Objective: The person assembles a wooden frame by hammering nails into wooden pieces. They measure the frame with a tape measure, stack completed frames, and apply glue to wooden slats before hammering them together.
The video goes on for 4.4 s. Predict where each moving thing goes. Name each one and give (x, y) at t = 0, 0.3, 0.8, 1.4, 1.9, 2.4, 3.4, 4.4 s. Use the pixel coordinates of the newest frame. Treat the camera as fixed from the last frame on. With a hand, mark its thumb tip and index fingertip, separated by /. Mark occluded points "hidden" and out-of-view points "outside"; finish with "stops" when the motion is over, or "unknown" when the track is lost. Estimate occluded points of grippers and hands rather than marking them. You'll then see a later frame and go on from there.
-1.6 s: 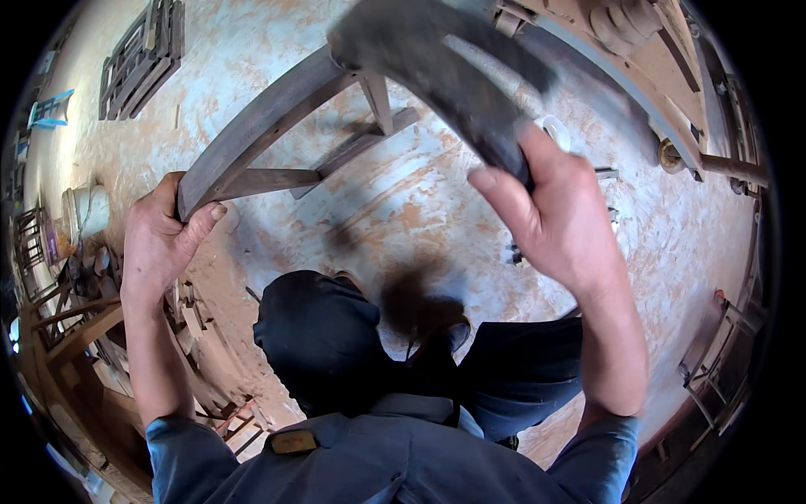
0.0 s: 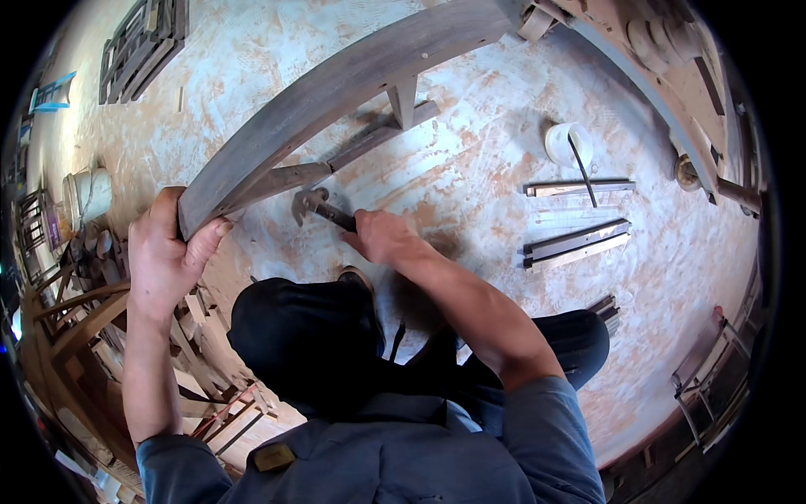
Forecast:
wooden frame with curved rail: (334, 113) (330, 110) (329, 125) (273, 172) (331, 120) (333, 118) (326, 116) (291, 144)
claw hammer: (340, 218) (332, 211) (389, 296) (243, 211) (271, 201) (226, 217) (512, 55) (381, 177)
left hand: (226, 222)/(192, 199) (229, 217)/(191, 196) (235, 220)/(204, 194) (241, 212)/(205, 192) (245, 216)/(211, 176) (244, 222)/(211, 188) (306, 140)/(253, 93) (228, 219)/(204, 147)
right hand: (348, 235)/(364, 227) (340, 232)/(354, 221) (408, 341)/(415, 295) (279, 308)/(355, 246) (304, 251)/(355, 197) (266, 276)/(324, 221) (528, 127)/(588, 150) (400, 229)/(465, 209)

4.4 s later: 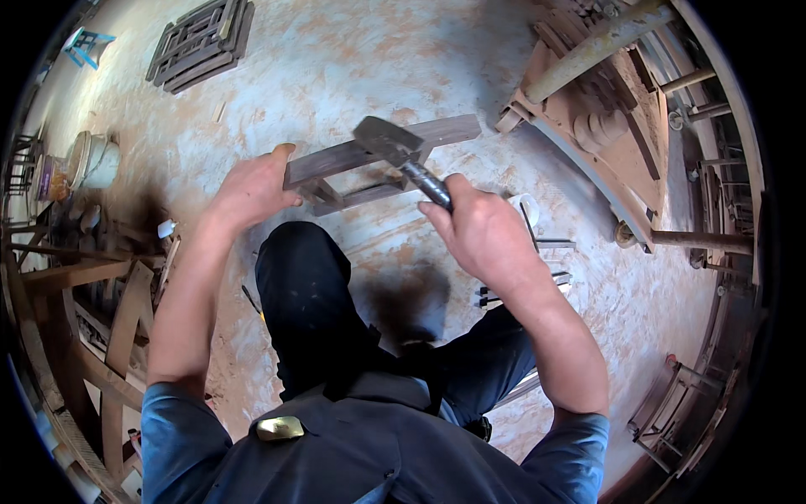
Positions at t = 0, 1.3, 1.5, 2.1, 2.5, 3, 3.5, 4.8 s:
wooden frame with curved rail: (353, 166) (392, 152) (388, 152) (375, 157) (385, 154) (372, 153) (357, 131) (352, 193)
claw hammer: (426, 183) (504, 148) (519, 125) (492, 161) (355, 181) (384, 196) (461, 254) (436, 278)
left hand: (292, 202)/(289, 148) (372, 169)/(358, 118) (366, 168)/(353, 120) (335, 184)/(322, 114) (288, 198)/(277, 137) (285, 189)/(273, 122) (338, 170)/(323, 156) (309, 207)/(298, 212)
right hand: (432, 206)/(460, 205) (490, 186)/(516, 193) (502, 163)/(528, 175) (481, 188)/(505, 195) (375, 208)/(406, 195) (408, 230)/(433, 218) (455, 283)/(467, 275) (442, 321)/(457, 316)

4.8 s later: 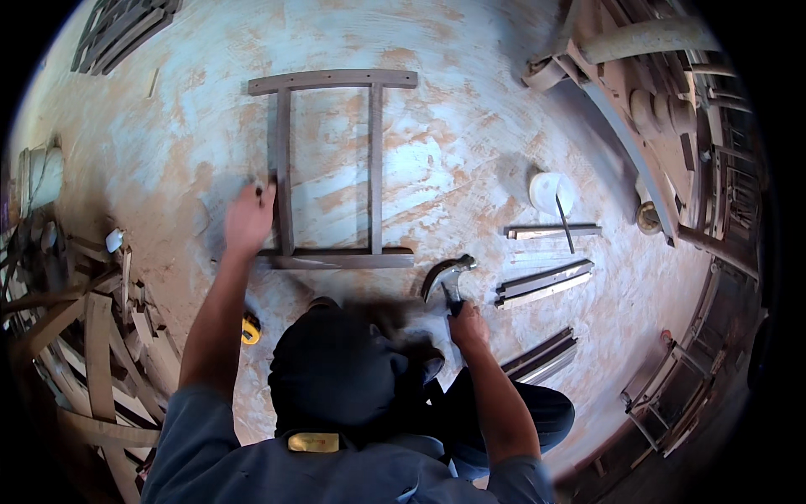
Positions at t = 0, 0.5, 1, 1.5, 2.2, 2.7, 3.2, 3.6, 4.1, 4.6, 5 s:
wooden frame with curved rail: (330, 170) (331, 170) (331, 170) (331, 170) (329, 169) (321, 167) (313, 105) (314, 104) (314, 103) (317, 102) (324, 170)
claw hammer: (453, 297) (445, 311) (440, 315) stops
yellow tape measure: (249, 330) (257, 327) (265, 322) (264, 274) (242, 296) (227, 313) stops
left hand: (272, 195)/(259, 201) (275, 329)/(251, 303) (260, 311)/(266, 297) (281, 278)/(274, 265) (266, 267)/(263, 247) (203, 255)/(197, 222) (142, 148)/(152, 127) (143, 146)/(152, 125) (142, 144)/(152, 124) (139, 143)/(150, 125) (225, 270)/(215, 241)
right hand: (449, 317)/(466, 309) (456, 309)/(469, 302) (423, 293)/(424, 288) (383, 278)/(386, 268) (412, 265)/(423, 250) (476, 267)/(482, 233) (494, 180)/(509, 129) (495, 180)/(508, 131) (495, 175)/(510, 128) (502, 141)/(509, 110) (456, 252)/(454, 238)

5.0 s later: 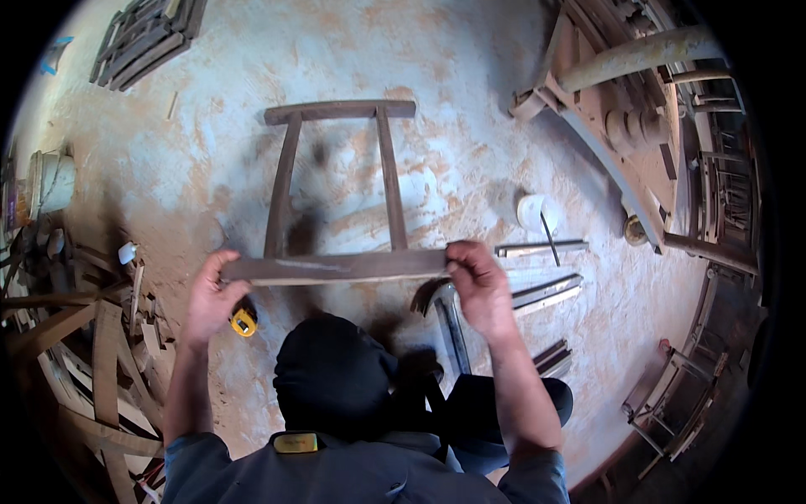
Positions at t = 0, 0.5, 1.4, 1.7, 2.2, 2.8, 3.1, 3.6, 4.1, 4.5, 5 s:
yellow tape measure: (243, 323) (243, 323) (305, 306) (331, 295) (243, 341) (255, 324) (254, 327) (253, 330) (251, 313) stops
left hand: (245, 281)/(237, 255) (283, 293)/(277, 271) (305, 298)/(316, 277) (344, 304)/(343, 269) (254, 344)/(254, 345) (262, 314)/(263, 320) (260, 316)/(262, 324) (258, 317)/(259, 322) (257, 310)/(256, 311) stops
right hand: (450, 264)/(448, 253) (403, 277)/(412, 268) (347, 298)/(343, 296) (342, 294)/(342, 297) (482, 191)/(474, 197) (443, 250)/(437, 248) (450, 254)/(443, 252) stops

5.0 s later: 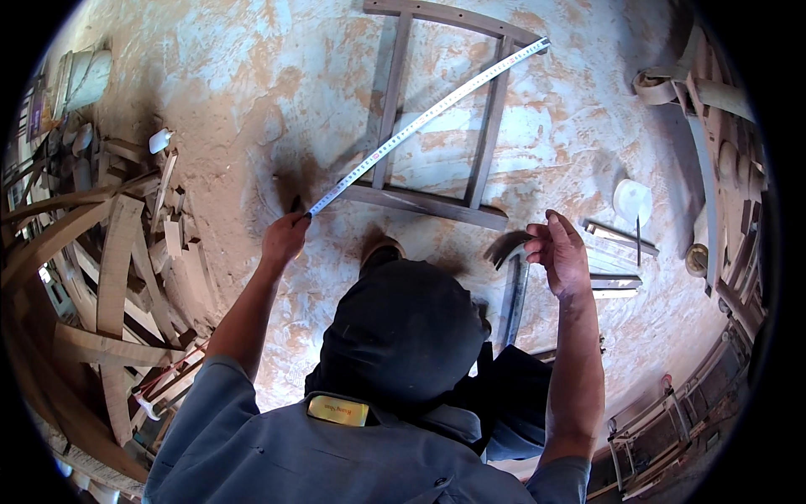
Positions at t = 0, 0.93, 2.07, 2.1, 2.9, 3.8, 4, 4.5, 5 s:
yellow tape measure: (297, 223) (301, 224) (490, 289) (491, 291) (504, 296) (499, 277) (495, 277) (496, 276) (409, 264)
left hand: (306, 219)/(304, 222) (309, 220)/(307, 223) (422, 188)/(422, 190) (412, 177)/(412, 178) (409, 133)/(408, 130) (365, 205)/(366, 196) (365, 204)/(367, 195) (370, 202)/(372, 193) (424, 230)/(436, 224)
right hand: (554, 216)/(543, 211) (548, 222)/(540, 217) (494, 254)/(484, 267) (495, 256)/(486, 269) (502, 265)/(497, 276) (505, 251)/(507, 260) (501, 251)/(503, 260) (502, 250)/(503, 259) (426, 226)/(419, 229)

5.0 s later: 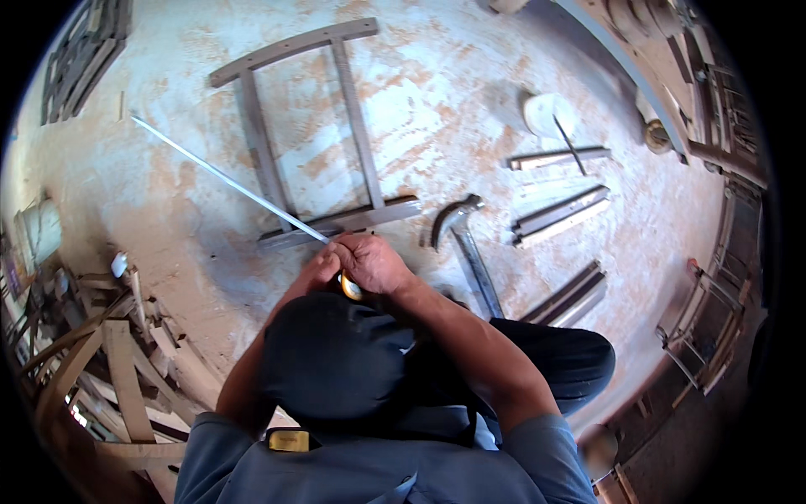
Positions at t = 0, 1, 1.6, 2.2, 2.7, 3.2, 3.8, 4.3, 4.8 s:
yellow tape measure: (350, 285) (223, 283) (223, 283) (223, 283) (223, 283) (223, 283) hidden hidden hidden
left hand: (334, 251)/(351, 239) (255, 215)/(233, 209) (271, 166)/(252, 167) unknown
right hand: (332, 247)/(333, 252) (495, 231)/(495, 220) (573, 330)/(563, 316) (631, 451)/(615, 438) unknown

